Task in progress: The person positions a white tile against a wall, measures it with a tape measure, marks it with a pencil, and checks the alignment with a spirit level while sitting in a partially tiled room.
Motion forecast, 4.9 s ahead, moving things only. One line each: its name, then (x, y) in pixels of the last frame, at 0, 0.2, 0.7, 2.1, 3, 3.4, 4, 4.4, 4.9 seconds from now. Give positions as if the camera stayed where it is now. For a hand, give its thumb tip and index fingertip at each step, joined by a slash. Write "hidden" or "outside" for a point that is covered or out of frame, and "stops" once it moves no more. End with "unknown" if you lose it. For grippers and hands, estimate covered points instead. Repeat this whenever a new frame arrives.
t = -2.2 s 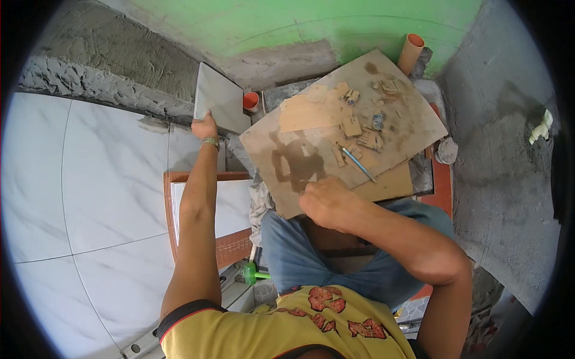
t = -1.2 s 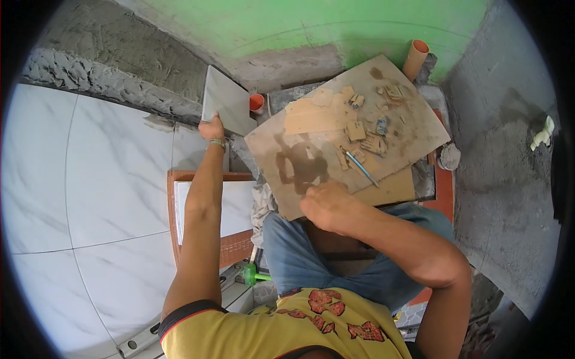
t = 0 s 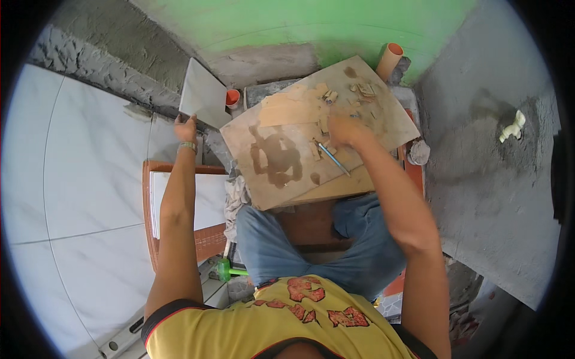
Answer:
blue pencil: (333, 159) (333, 159) (334, 164) (434, 196) (238, 215) (244, 168) (309, 82) (228, 232) (237, 201)
tape measure with green blade: hidden hidden hidden hidden (251, 247) (241, 251) (153, 230) (73, 118) (155, 61)
left hand: (193, 114)/(184, 114) (194, 147)/(188, 141) (261, 237)/(257, 228) (255, 247)/(254, 238) (235, 245)/(246, 224) (236, 244)/(234, 224) (160, 229)/(163, 230) (72, 115)/(73, 112) (155, 57)/(156, 51)
right hand: (335, 141)/(338, 134) (334, 156)/(335, 148) (337, 155)/(345, 154) (432, 190)/(427, 197) (239, 231)/(247, 219) (241, 189)/(240, 180) (299, 91)/(306, 78) (246, 222)/(248, 217) (263, 235)/(261, 234)

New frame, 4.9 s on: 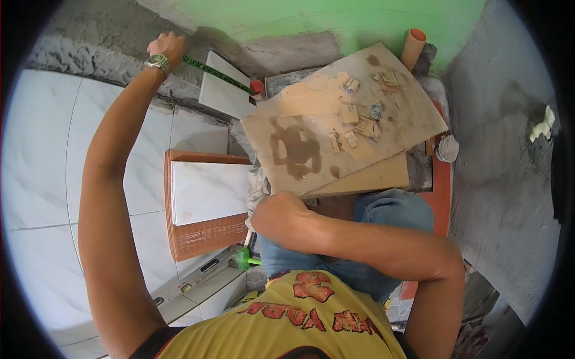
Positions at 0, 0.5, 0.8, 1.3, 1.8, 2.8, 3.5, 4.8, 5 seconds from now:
white notched tile: (226, 87) (226, 87) (226, 87) (226, 87) (229, 86) (174, 111) (302, 150) (289, 167) (289, 167)
blue pencil: (256, 185) (265, 152) (271, 132) hidden hidden hidden hidden (306, 161) (342, 118)
tape measure with green blade: (177, 54) (156, 62) (162, 95) (307, 105) (340, 94) (357, 72) (399, 75) (267, 211) (230, 201)
left hand: (176, 49)/(177, 44) (157, 60)/(155, 56) (171, 78)/(171, 88) (291, 92)/(296, 77) (222, 89)/(212, 94) (163, 157)/(159, 157) (264, 178)/(268, 173) (276, 216)/(278, 191) (237, 199)/(240, 194)
right hand: (277, 226)/(275, 225) (282, 226)/(281, 226) (278, 150)/(278, 142) (288, 129)/(297, 88) (323, 115)/(338, 77) (339, 91)/(355, 49) (406, 46)/(397, 64) (301, 182)/(300, 176) (337, 132)/(337, 129)

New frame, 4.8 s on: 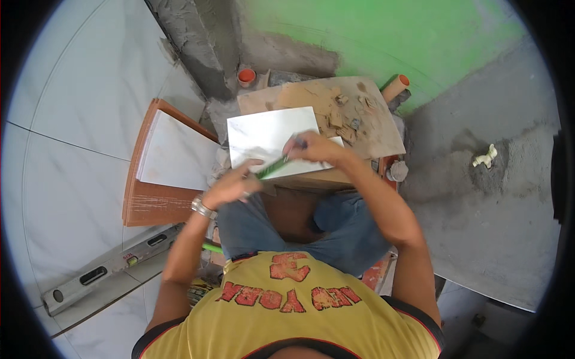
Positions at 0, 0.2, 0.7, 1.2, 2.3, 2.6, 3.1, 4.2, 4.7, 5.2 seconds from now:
blue pencil: (299, 143) (330, 119) (335, 122) (324, 121) (338, 126) (331, 129) (329, 131) (330, 96) (316, 100) (312, 102)
tape measure with green blade: (249, 182) (209, 167) (224, 151) (221, 151) (221, 151) (222, 151) (221, 150) (217, 128) stops
left hand: (259, 187)/(260, 166) (216, 167)/(215, 164) (230, 150)/(225, 151) (228, 150)/(223, 150) (224, 151)/(223, 149) (223, 151)/(223, 150) (224, 150)/(223, 149) (221, 130)/(219, 131) stops
right hand: (291, 159)/(289, 155) (324, 129)/(323, 127) (332, 129)/(334, 127) (322, 126)/(327, 126) (324, 127)/(322, 129) (317, 133)/(315, 134) (316, 135)/(313, 136) (315, 97)/(313, 100) (304, 104)/(304, 107) (302, 109)/(302, 109)

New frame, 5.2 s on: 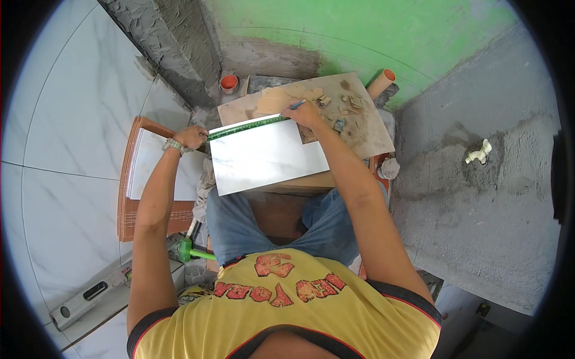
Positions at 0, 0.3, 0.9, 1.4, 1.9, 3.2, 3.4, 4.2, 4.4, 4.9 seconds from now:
white notched tile: (261, 155) (261, 155) (261, 155) (261, 155) (261, 155) (258, 148) (246, 147) (200, 62) (203, 69) (214, 69)
blue pencil: (295, 106) (295, 106) (316, 77) (347, 69) (349, 96) (347, 89) (353, 86) (352, 95) stops
tape measure with green blade: (200, 138) (201, 139) (201, 146) (198, 190) hidden (269, 209) stops
left hand: (205, 139)/(205, 137) (206, 138)/(205, 136) (209, 141)/(208, 144) (196, 173)/(203, 174) (284, 211)/(276, 205) (221, 151)/(224, 149) (203, 146)/(203, 141) (192, 38)/(185, 33) (198, 50)/(192, 46) (209, 59)/(203, 53)
right hand: (284, 114)/(285, 113) (285, 114)/(286, 113) (300, 72)/(295, 73) (322, 61)/(316, 63) (327, 87)/(327, 90) (335, 80)/(335, 86) (343, 75)/(341, 82) (338, 78)/(335, 85) stops

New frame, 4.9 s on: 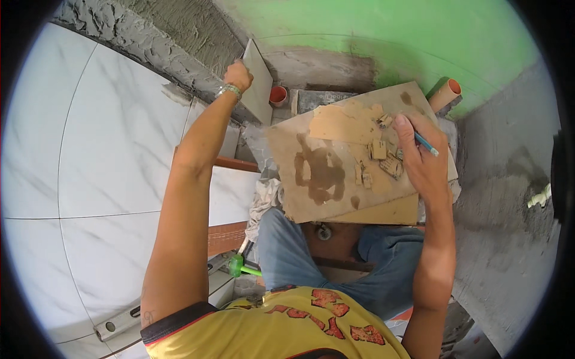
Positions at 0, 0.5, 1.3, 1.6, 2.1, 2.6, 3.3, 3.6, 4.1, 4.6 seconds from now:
blue pencil: (421, 141) (418, 143) (405, 140) (391, 135) (393, 138) (391, 134) (381, 159) (325, 323) (413, 330) (314, 263)
left hand: (249, 74)/(241, 68) (246, 74)/(238, 71) (243, 78)/(235, 73) (245, 92)/(232, 89) (240, 92)/(227, 94) (237, 93)/(223, 92) (239, 91)/(225, 94) (238, 93)/(227, 100) (237, 90)/(226, 94) (242, 91)/(231, 92)
right hand: (401, 120)/(402, 128) (397, 123)/(398, 126) (386, 123)/(386, 126) (377, 121)/(377, 126) (381, 129)/(385, 136) (381, 128)/(385, 140) (355, 157)/(348, 158) (326, 327)/(293, 329) outside/(305, 342) (306, 250)/(320, 241)

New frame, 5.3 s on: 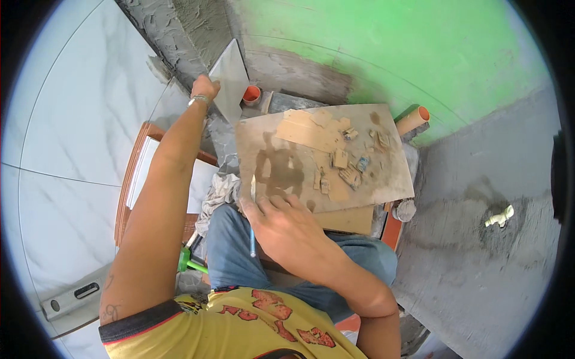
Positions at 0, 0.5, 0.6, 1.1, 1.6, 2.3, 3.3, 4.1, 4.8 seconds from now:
white notched tile: (230, 80) (230, 80) (228, 80) (222, 94) (204, 118) (280, 194) (282, 187) stops
blue pencil: (252, 224) (250, 228) (251, 229) (272, 221) (293, 199) (377, 188) hidden (372, 259) (348, 260)
metal spirit level: (95, 287) (95, 287) (95, 287) (95, 287) (95, 287) (95, 287) (95, 287) (95, 287) (109, 335)
left hand: (217, 83)/(207, 82) (218, 82)/(207, 81) (215, 82)/(204, 81) (209, 110)/(198, 113) (197, 131)/(186, 133) (235, 183)/(245, 180) (241, 227)/(231, 217) (184, 251)/(178, 251) (111, 286)/(105, 278)
right hand: (266, 225)/(252, 201) (261, 230)/(252, 210) (261, 233)/(252, 214) (264, 228)/(268, 204) (281, 208)/(286, 202) (360, 182)/(361, 178) (384, 294)/(388, 290) (368, 257)/(373, 248) (344, 250)/(346, 241)

